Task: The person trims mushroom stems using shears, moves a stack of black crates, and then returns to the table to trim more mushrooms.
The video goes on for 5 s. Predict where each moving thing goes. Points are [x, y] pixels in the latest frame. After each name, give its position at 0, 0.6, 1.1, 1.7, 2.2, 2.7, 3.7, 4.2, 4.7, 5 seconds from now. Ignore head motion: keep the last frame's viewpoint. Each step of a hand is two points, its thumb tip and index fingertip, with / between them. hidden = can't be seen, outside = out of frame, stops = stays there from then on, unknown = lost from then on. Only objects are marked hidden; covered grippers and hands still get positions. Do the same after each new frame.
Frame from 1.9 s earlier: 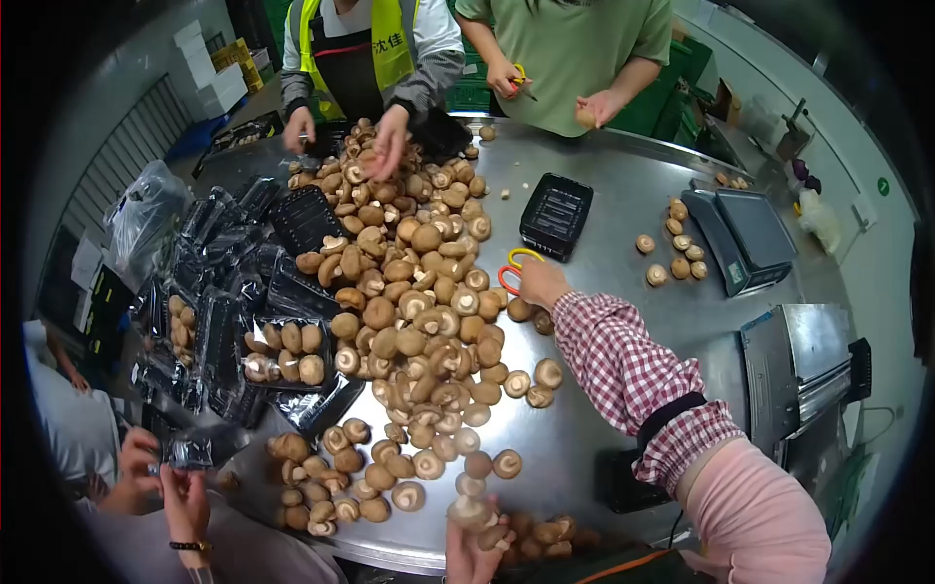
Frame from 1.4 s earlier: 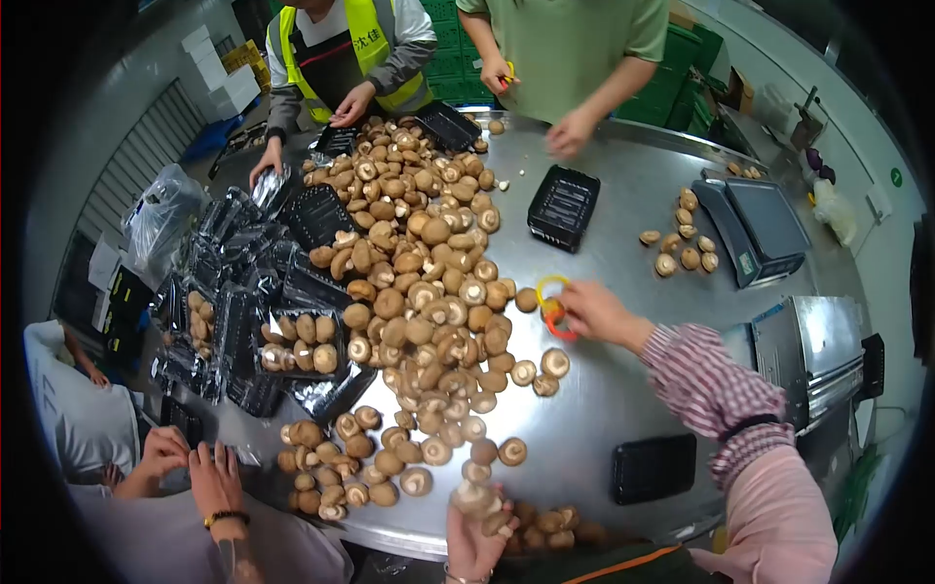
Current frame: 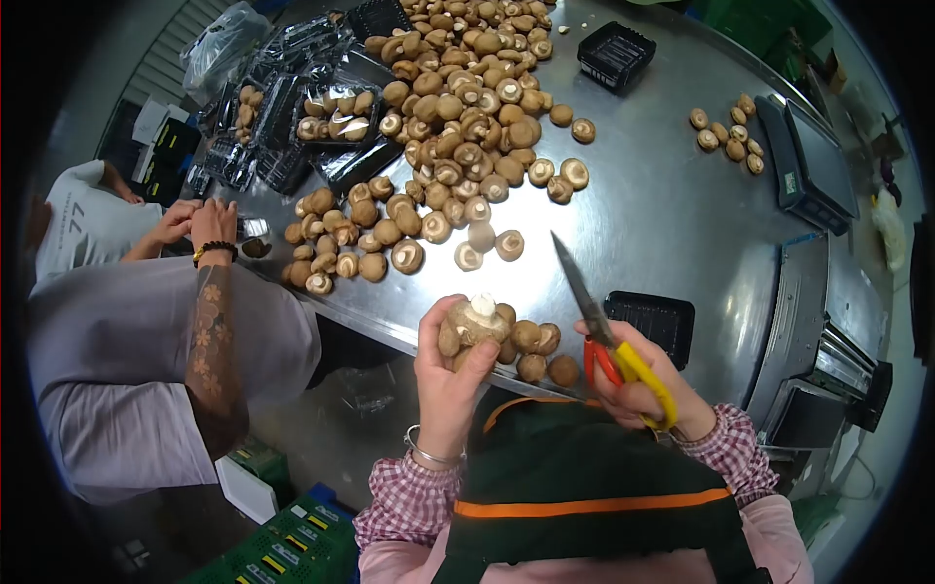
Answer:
red and yellow handled shears: [602, 330] [571, 362] [569, 374] [612, 319] [714, 275] [627, 330] [716, 329] [699, 333] [720, 326] [738, 308]
black plastic tray: [650, 326] [650, 326] [650, 326] [650, 326] [650, 326] [650, 326] [650, 326] [650, 326] [666, 322] [690, 315]
handful of brown mushrooms: [473, 330] [488, 345] [486, 350] [566, 357] [580, 322] [572, 314] [635, 339] hidden hidden hidden
left hand: [492, 341]/[461, 299] [519, 364]/[476, 310] [525, 362]/[484, 318] [583, 374]/[574, 331] [565, 288]/[587, 283] [552, 286]/[567, 266] [637, 363]/[645, 342] [663, 272]/[664, 251] [623, 273]/[631, 264] [572, 274]/[556, 260]
right hand: [622, 398]/[581, 330] [562, 413]/[566, 333] [559, 406]/[562, 349] [594, 352]/[589, 314] [693, 266]/[698, 256] [607, 363]/[627, 309] [704, 329]/[720, 312] [692, 348]/[708, 324] [711, 334]/[711, 320] [729, 325]/[731, 306]

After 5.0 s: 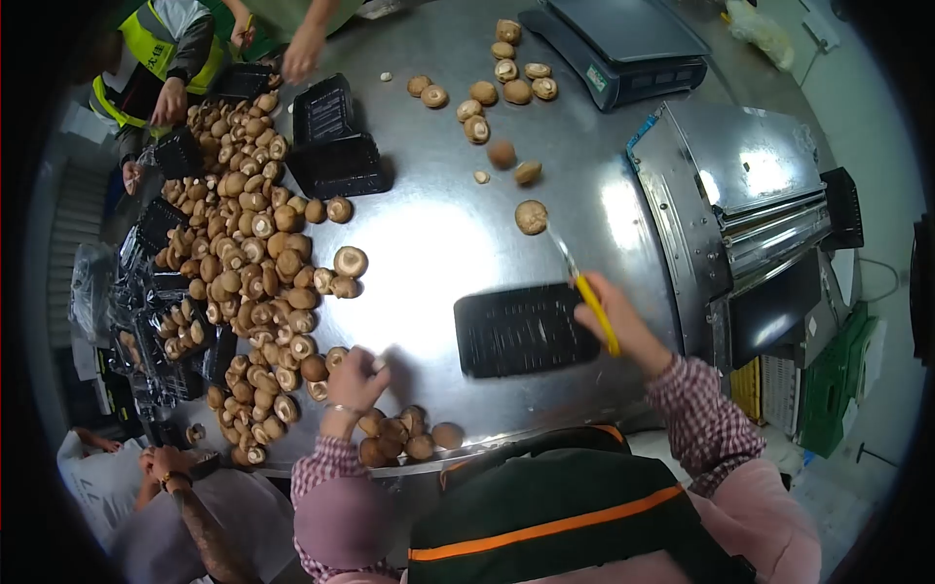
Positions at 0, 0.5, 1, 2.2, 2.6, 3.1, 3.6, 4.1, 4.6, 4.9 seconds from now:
red and yellow handled shears: [581, 286] [583, 241] [530, 237] [387, 479] [427, 468] [536, 267] [400, 455] [447, 462] [525, 274] [458, 353]
black plastic tray: [526, 330] [509, 396] stops
brown mushroom: hidden hidden hidden [368, 451] [386, 447] [541, 214] [579, 156] stops
brown mushroom: hidden hidden hidden [293, 416] [293, 416] [306, 394] [316, 474] [346, 479] [436, 278] [298, 293]
brown mushroom: hidden hidden hidden [333, 365] [333, 365] [333, 365] [333, 365] [333, 365] [334, 362] [329, 384]
left hand: [386, 367]/[370, 360] [482, 194]/[475, 163] [364, 360]/[380, 361] [339, 503]/[316, 468] [371, 477]/[356, 458] [330, 394]/[297, 391] [366, 464]/[338, 448] [396, 464]/[368, 451] [349, 371]/[314, 351] [342, 398]/[317, 375]
right hand: [577, 315]/[573, 287] [561, 243]/[576, 228] [513, 247]/[512, 227] [400, 501]/[369, 469] [427, 491]/[426, 462] [524, 235]/[523, 245] [412, 483]/[393, 440] [448, 482]/[445, 452] [524, 243]/[504, 255] [445, 359]/[446, 342]

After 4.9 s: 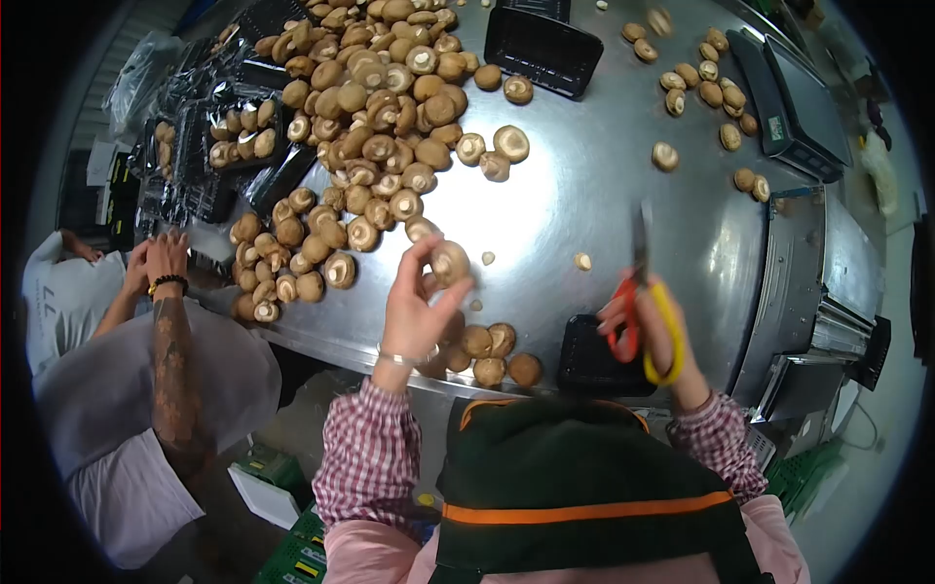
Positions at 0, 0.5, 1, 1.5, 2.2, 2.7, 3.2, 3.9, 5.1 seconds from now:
red and yellow handled shears: [641, 292] [543, 370] [630, 355] [579, 339] [572, 337] [582, 242] [586, 241] [536, 354] [533, 381]
brown mushroom: [449, 263] [465, 343] [629, 241] hidden hidden hidden hidden hidden hidden
brown mushroom: [421, 231] [421, 231] [421, 231] [423, 269] [393, 351] [380, 347] stops
brown mushroom: hidden [494, 166] [494, 166] [494, 166] [494, 166] [494, 166] [488, 157] [441, 319] [425, 334]
left hand: [472, 286]/[446, 246] [487, 368]/[442, 327] [591, 281]/[566, 225] [374, 271]/[452, 258] [385, 366]/[371, 334] [522, 267]/[511, 235] [495, 178]/[504, 155] [415, 340]/[442, 296] [452, 344]/[408, 310]
right hand: [637, 293]/[622, 275] [535, 403]/[547, 353] [598, 369]/[613, 331] [556, 367]/[562, 326] [556, 361]/[568, 322] [581, 252]/[587, 223] [567, 268]/[570, 242] [522, 382]/[539, 329] [536, 420]/[525, 381]

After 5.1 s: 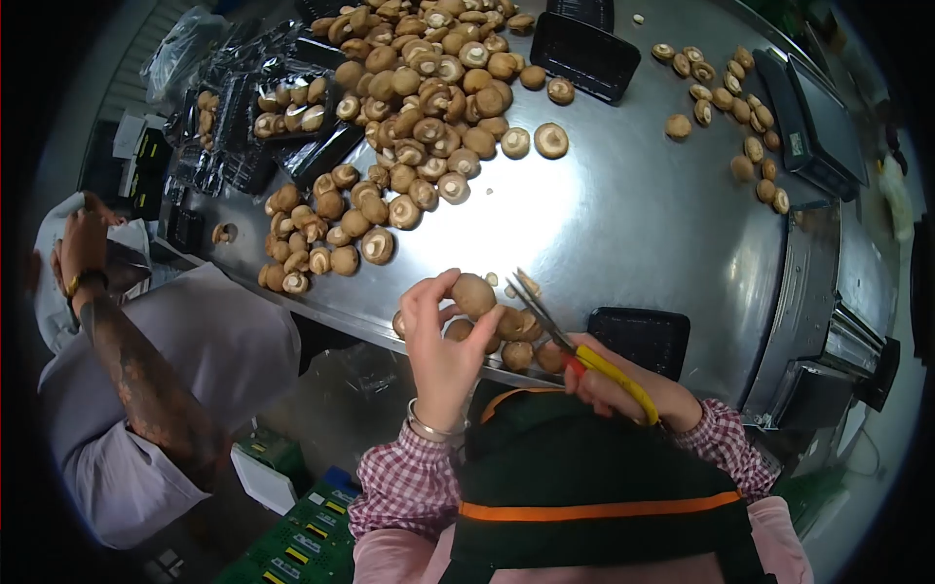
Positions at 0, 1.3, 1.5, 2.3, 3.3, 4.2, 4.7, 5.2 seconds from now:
red and yellow handled shears: [573, 347] [597, 326] [615, 342] [646, 301] [787, 266] [703, 257] [707, 323] [642, 315]
brown mushroom: [472, 295] [667, 180] [667, 180] [667, 180] hidden hidden hidden hidden
brown mushroom: [551, 140] [533, 288] [534, 286] hidden hidden hidden hidden hidden
brown mushroom: [514, 143] [514, 143] [514, 143] [528, 173] [761, 194] hidden hidden hidden
brown mushroom: [560, 91] [560, 91] [560, 91] [560, 91] [579, 84] [673, 260] [749, 172] hidden
left hand: [494, 311]/[455, 273] [552, 314]/[514, 263] [553, 303]/[524, 269] [508, 168]/[548, 158] [573, 104]/[565, 69] [637, 297]/[638, 226] [597, 205]/[581, 175] [479, 203]/[454, 179]
right hand: [575, 385]/[563, 349] [581, 351]/[599, 306] [594, 362]/[609, 325] [622, 317]/[628, 293] [769, 255]/[785, 251] [675, 285]/[673, 240] [686, 322]/[691, 302] [615, 332]/[622, 295]

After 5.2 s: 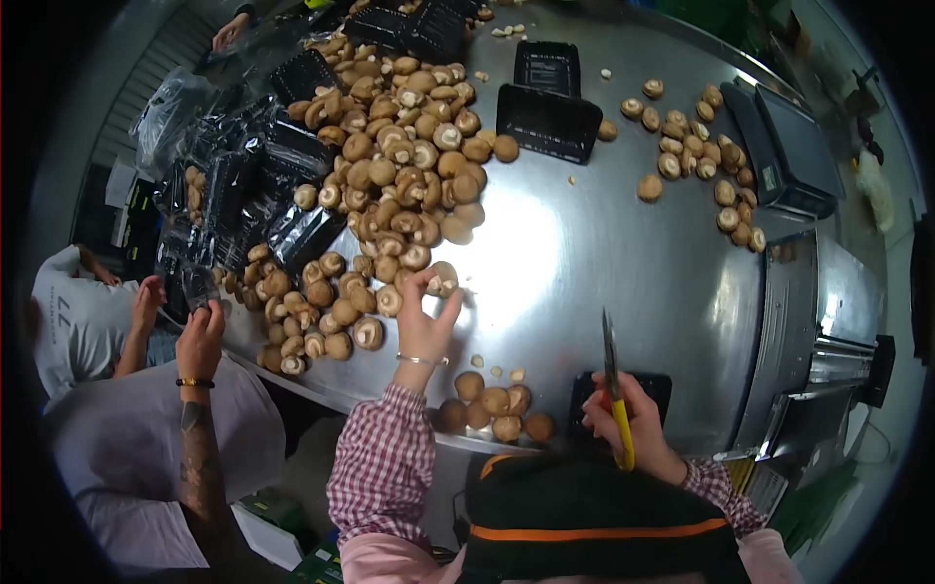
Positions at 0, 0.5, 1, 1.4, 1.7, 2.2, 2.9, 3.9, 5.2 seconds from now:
red and yellow handled shears: [615, 394] [607, 420] [627, 382] [640, 366] [645, 369] [595, 384] [597, 430] [726, 284] [582, 326]
brown mushroom: [441, 277] [506, 375] [507, 337] [578, 323] hidden hidden hidden hidden hidden
brown mushroom: hidden hidden hidden [472, 222] [475, 209] [532, 353] [521, 374] [714, 238] hidden
left hand: [459, 297]/[434, 276] [481, 380]/[517, 362] [472, 319]/[513, 340] [554, 331]/[550, 302] [466, 242]/[454, 207] [515, 381]/[492, 313] [516, 379]/[505, 354] [667, 266]/[688, 239] [551, 358]/[531, 312]
right hand: [590, 412]/[595, 378] [582, 446]/[596, 398] [604, 402]/[610, 365] [617, 380]/[623, 348] [624, 383]/[631, 349] [576, 423]/[593, 363] [576, 436]/[582, 405] [723, 277]/[712, 265] [567, 341]/[571, 316]

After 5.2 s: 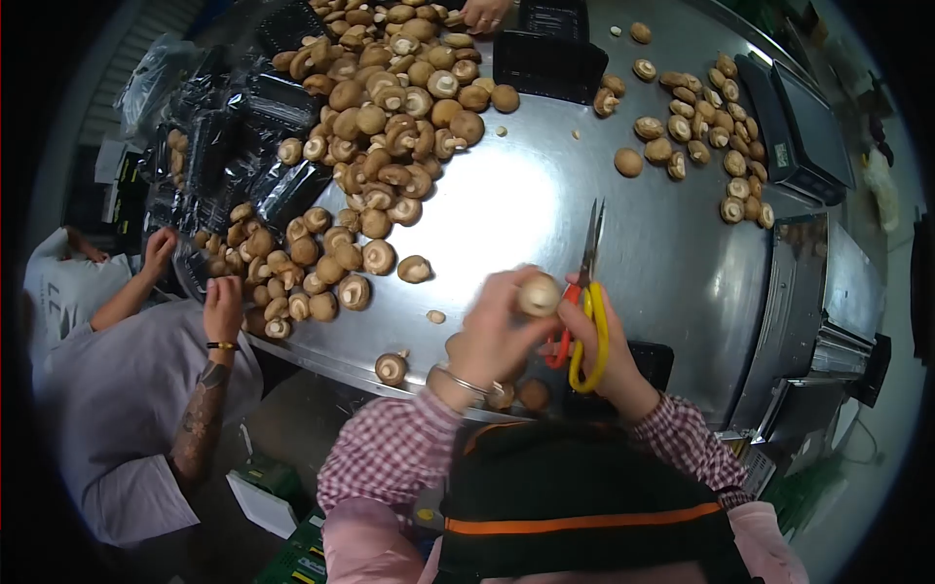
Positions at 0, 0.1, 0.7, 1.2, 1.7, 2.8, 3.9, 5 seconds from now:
red and yellow handled shears: [586, 289] [598, 297] [580, 356] [544, 374] [540, 393] [575, 324] [726, 428] [696, 266]
brown mushroom: [538, 295] [570, 299] hidden hidden hidden hidden hidden hidden
brown mushroom: [415, 269] [415, 269] [446, 298] [452, 374] [448, 379] hidden hidden hidden
left hand: [551, 323]/[530, 271] [561, 334]/[543, 279] [440, 312]/[430, 283] [459, 389]/[432, 323] [457, 391]/[428, 335] [479, 336]/[474, 296] [668, 264]/[648, 221] [637, 161]/[629, 138]
right hand: [569, 306]/[574, 278] [586, 290]/[580, 282] [553, 384]/[565, 326] [539, 415]/[540, 354] [528, 412]/[528, 373] [546, 362]/[551, 308] [714, 421]/[741, 397] [670, 268]/[688, 246]

